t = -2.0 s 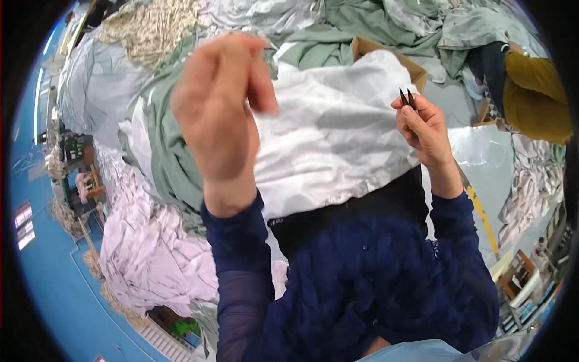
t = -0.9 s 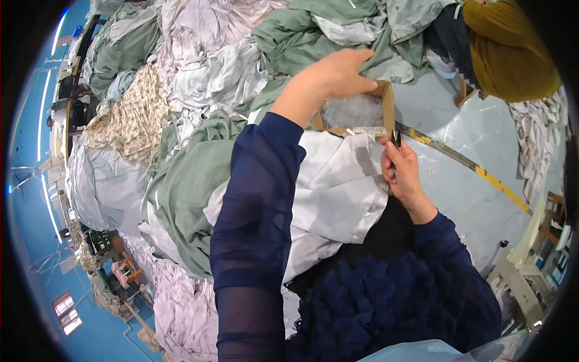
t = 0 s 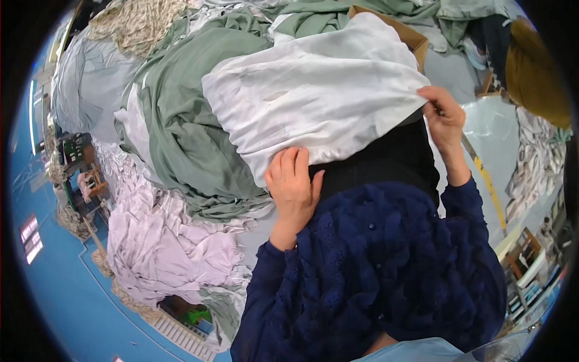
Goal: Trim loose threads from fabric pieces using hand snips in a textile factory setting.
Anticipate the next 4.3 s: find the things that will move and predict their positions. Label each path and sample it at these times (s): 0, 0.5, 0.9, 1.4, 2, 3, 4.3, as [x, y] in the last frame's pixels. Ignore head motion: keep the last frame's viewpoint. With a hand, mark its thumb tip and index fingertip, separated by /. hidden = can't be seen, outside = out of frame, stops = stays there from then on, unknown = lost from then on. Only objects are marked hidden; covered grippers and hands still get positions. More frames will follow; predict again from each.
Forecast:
black thread snips: [437, 109] [464, 98] [464, 91] [464, 94] [448, 85] hidden hidden
white leaf-print and green fabric piece: [317, 101] [319, 94] [322, 97] [314, 97] [308, 103] [327, 75] [318, 87]
left hand: [321, 176]/[309, 151] [310, 148]/[307, 129] [376, 161]/[381, 150] [369, 111]/[368, 111] [279, 164]/[292, 157] [270, 140]/[247, 131] [249, 161]/[253, 163]
right hand: [423, 102]/[418, 93] [448, 86]/[446, 80] [449, 81]/[445, 75] [449, 84]/[447, 82] [433, 78]/[433, 77] unknown

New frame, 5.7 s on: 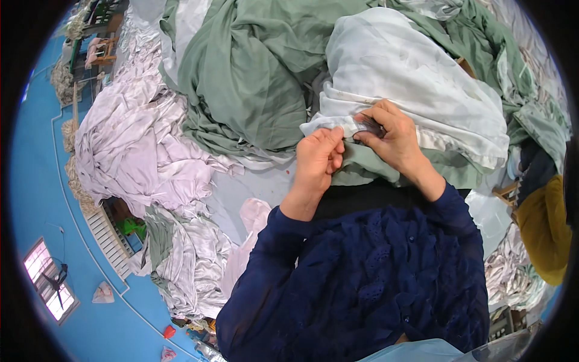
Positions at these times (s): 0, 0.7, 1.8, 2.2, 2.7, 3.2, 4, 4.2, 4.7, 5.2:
black thread snips: [371, 124] [369, 128] [481, 111] [483, 122] [439, 143] [406, 165] [397, 167] [399, 167] [400, 165] [417, 149]
white leaf-print and green fabric piece: [405, 100] [410, 99] [416, 105] [437, 109] [426, 109] [420, 111] [419, 111] [420, 112] [422, 114] [425, 113]
left hand: [340, 130]/[337, 142] [341, 133]/[336, 143] [356, 145]/[355, 149] [430, 143]/[430, 140] [393, 144]/[391, 147] [385, 153]/[383, 157] [389, 159]/[385, 163] [390, 160]/[386, 164] [391, 162]/[386, 167] [401, 172]/[397, 172]
right hand: [362, 134]/[363, 117] [364, 127]/[369, 123] [466, 108]/[465, 115] [460, 121]/[461, 123] [437, 150]/[439, 131] [414, 176]/[414, 159] [412, 181]/[410, 172] [412, 180]/[411, 172] [411, 178]/[410, 168] [403, 156]/[399, 157]

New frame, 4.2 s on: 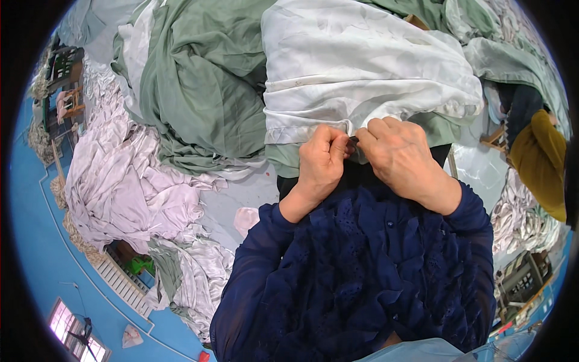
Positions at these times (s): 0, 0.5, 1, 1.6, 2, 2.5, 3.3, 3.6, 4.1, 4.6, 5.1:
black thread snips: [354, 140] [354, 138] [369, 115] hidden [498, 75] hidden hidden [476, 92] [469, 83] [466, 72] [327, 73]
white leaf-print and green fabric piece: [364, 77] [366, 78] [368, 75] [378, 75] [377, 74] [368, 79] [366, 84] [364, 81] [361, 77] [355, 73] [358, 61]
left hand: [344, 136]/[342, 140] [346, 138]/[343, 144] [360, 145]/[355, 146] [336, 132]/[332, 126] [335, 129]/[326, 105] [298, 127]/[303, 106] [262, 126]/[266, 113] [251, 100]/[256, 106] [257, 80]/[257, 89] [260, 77]/[256, 82] [245, 84]/[242, 85]
right hand: [373, 150]/[368, 141] [371, 147]/[366, 138] [354, 127]/[352, 130] unknown

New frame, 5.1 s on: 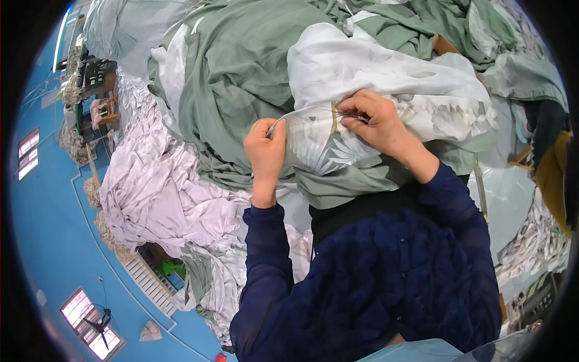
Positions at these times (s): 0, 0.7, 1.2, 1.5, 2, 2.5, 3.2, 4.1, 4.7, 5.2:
black thread snips: [356, 115] [360, 117] [355, 115] [350, 113] [345, 116] [363, 114] [388, 89] [359, 98] [364, 93] [359, 122]
white leaf-print and green fabric piece: [385, 101] [383, 100] [379, 98] [377, 98] [376, 97] [375, 96] [371, 101] [381, 101] stops
left hand: [280, 123]/[278, 124] [333, 125]/[330, 107] [332, 125]/[329, 104] [331, 126]/[328, 104] [330, 126]/[327, 104] [330, 126]/[326, 104] [330, 125]/[325, 103] [336, 124]/[332, 105] [337, 124]/[334, 121] [336, 130]/[333, 126]
right hand: [349, 122]/[344, 109] [352, 120]/[358, 116] [345, 124]/[341, 102] [343, 119]/[345, 111] [340, 121]/[338, 108] [356, 114]/[362, 111] [365, 105]/[367, 104] [346, 110]/[354, 115] [356, 105]/[356, 104] [360, 127]/[356, 119]

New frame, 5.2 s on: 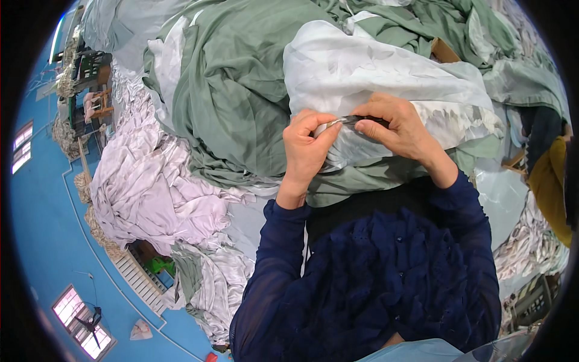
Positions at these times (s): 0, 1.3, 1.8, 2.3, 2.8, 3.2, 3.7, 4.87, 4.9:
right hand: [361, 125]/[357, 116] [356, 132]/[354, 124] [356, 132]/[353, 125] [356, 133]/[354, 126] [355, 134]/[355, 128] [354, 134]/[356, 131] stops

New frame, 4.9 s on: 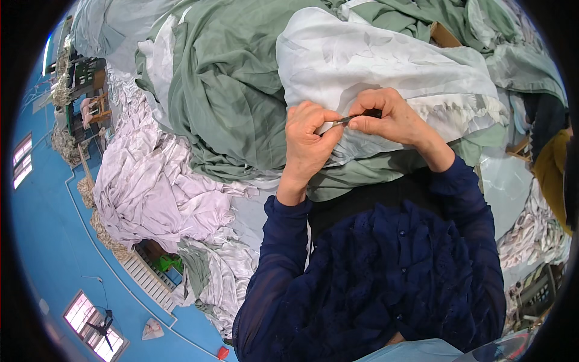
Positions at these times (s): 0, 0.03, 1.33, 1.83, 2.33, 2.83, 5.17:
black thread snips: [358, 116] [358, 116] [430, 63] [400, 93] [368, 125] [363, 124] [368, 120]
right hand: [352, 127]/[353, 124] [352, 127]/[353, 124] [418, 56]/[414, 56] [430, 95]/[426, 76] [369, 133]/[371, 121] [365, 130]/[369, 121] [368, 124]/[369, 120]

